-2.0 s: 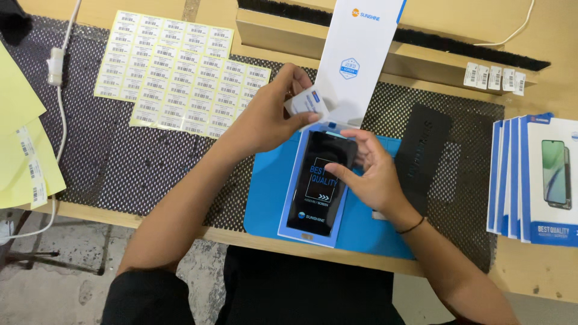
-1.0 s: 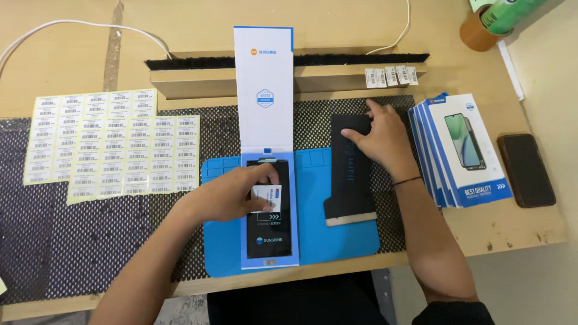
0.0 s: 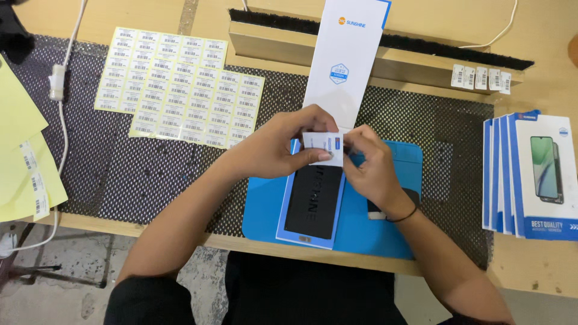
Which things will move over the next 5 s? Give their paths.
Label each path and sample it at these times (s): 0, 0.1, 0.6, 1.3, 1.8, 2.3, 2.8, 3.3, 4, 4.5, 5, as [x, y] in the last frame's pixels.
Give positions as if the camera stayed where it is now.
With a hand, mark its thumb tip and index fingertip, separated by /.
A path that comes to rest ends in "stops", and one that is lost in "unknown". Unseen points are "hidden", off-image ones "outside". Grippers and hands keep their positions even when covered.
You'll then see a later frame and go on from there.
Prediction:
white and blue phone screen box: [316, 185] [316, 185] [316, 185] [316, 173] [318, 175] [318, 174] [316, 190] [368, 179] outside [570, 183] [486, 189]
small white packet: [323, 149] [324, 155] [321, 175] [321, 171] [320, 175] [321, 173] hidden hidden hidden hidden hidden
stack of white and blue boxes: [535, 176] [535, 176] [535, 176] [535, 176] [535, 176] [535, 176] [535, 176] [535, 176] [535, 176] [537, 178] [477, 165]
left hand: [332, 159]/[335, 136] [331, 167]/[337, 143] [315, 189]/[326, 161] [319, 182]/[322, 157] [319, 184]/[330, 158] [330, 183]/[320, 164] [305, 108]/[283, 134] [328, 128]/[323, 156] [461, 183]/[450, 175] [563, 191]/[500, 161] [414, 211]/[423, 132]
right hand: [335, 154]/[335, 146] [337, 153]/[336, 142] [339, 146]/[341, 130] [343, 141]/[366, 104] [344, 142]/[366, 105] [343, 142]/[364, 106] [374, 134]/[364, 138] [345, 191]/[396, 119] [555, 167]/outside [556, 174]/[539, 205] [432, 201]/[448, 184]

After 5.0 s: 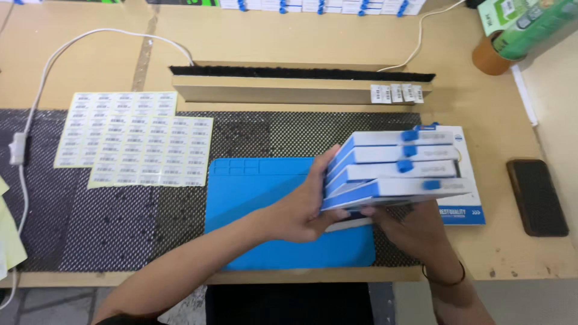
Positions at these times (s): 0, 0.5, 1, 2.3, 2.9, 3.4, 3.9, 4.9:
white and blue phone screen box: [397, 190] [332, 177] [320, 178] [326, 161] [334, 167] [326, 166] [323, 175] [324, 177]
stack of white and blue boxes: [393, 170] [329, 158] [318, 157] [327, 154] [333, 160] [324, 159] [323, 165] [291, 163]
white and blue box with blue tape: [459, 176] [459, 176] [459, 176] [331, 190] [337, 182] [329, 182] [329, 188] [330, 190]
left hand: [345, 219]/[335, 148] [312, 203]/[279, 135] [307, 196]/[286, 148] [305, 229]/[286, 138] [318, 213]/[276, 138] [320, 219]/[275, 140] [322, 212]/[277, 143] [312, 204]/[285, 155]
right hand: [364, 208]/[377, 190] [309, 203]/[311, 173] [386, 168]/[404, 124] [324, 213]/[337, 189] [324, 205]/[322, 184] [330, 226]/[334, 216] [332, 207]/[331, 211] [256, 183]/[267, 195]

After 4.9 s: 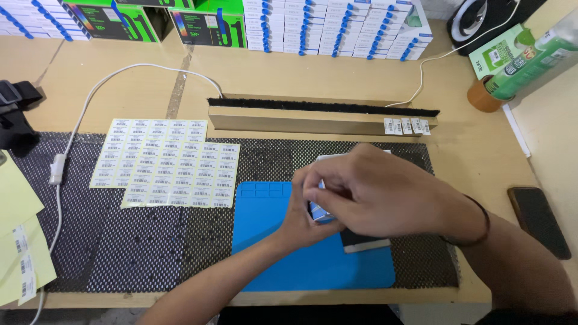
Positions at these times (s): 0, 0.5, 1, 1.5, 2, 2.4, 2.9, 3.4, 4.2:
white and blue phone screen box: [359, 197] [360, 198] [359, 196] [360, 196] [359, 195] [357, 192] [352, 198] [349, 179] [344, 196]
stack of white and blue boxes: [327, 185] [358, 188] [358, 187] [358, 188] [356, 186] [355, 185] [351, 189] [347, 177] [343, 187]
white and blue box with blue tape: [361, 209] [362, 210] [360, 208] [361, 209] [360, 208] [358, 205] [353, 213] [349, 198] [345, 211]
thin rubber band: hidden [349, 184] [358, 179] [327, 167] hidden hidden hidden hidden hidden
left hand: [346, 222]/[322, 178] [350, 226]/[321, 174] [351, 226]/[319, 174] [351, 227]/[323, 173] [351, 231]/[308, 170] [343, 230]/[320, 169] [331, 238]/[310, 171] [336, 224]/[315, 159] [338, 238]/[318, 169]
right hand: [311, 199]/[318, 210] [383, 189]/[389, 199] [395, 168]/[389, 172] [336, 158]/[329, 159] [336, 176]/[332, 180] [384, 161]/[363, 150] [343, 236]/[346, 194] [341, 227]/[348, 202] [329, 235]/[322, 210]

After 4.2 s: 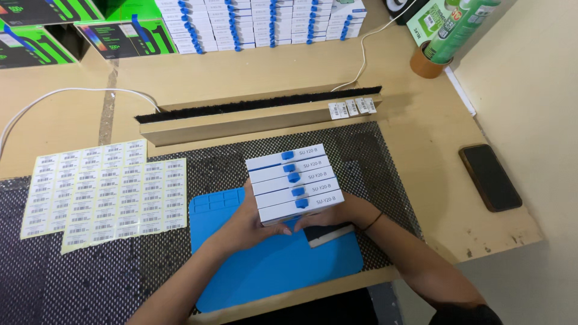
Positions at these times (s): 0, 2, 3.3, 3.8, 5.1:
stack of white and blue boxes: [294, 183] [438, 92] stops
white and blue box with blue tape: [300, 207] [447, 79] stops
black smartphone: [490, 177] [490, 177] [484, 169] [292, 86] [73, 208]
left hand: [294, 237]/[261, 170] [248, 203]/[249, 183] [254, 208]/[267, 186] [267, 212]/[275, 199] [279, 242]/[281, 224]
right hand: [288, 234]/[280, 209] [454, 99]/[445, 107] [470, 183]/[506, 164] [294, 118]/[298, 70] [262, 205]/[256, 192]

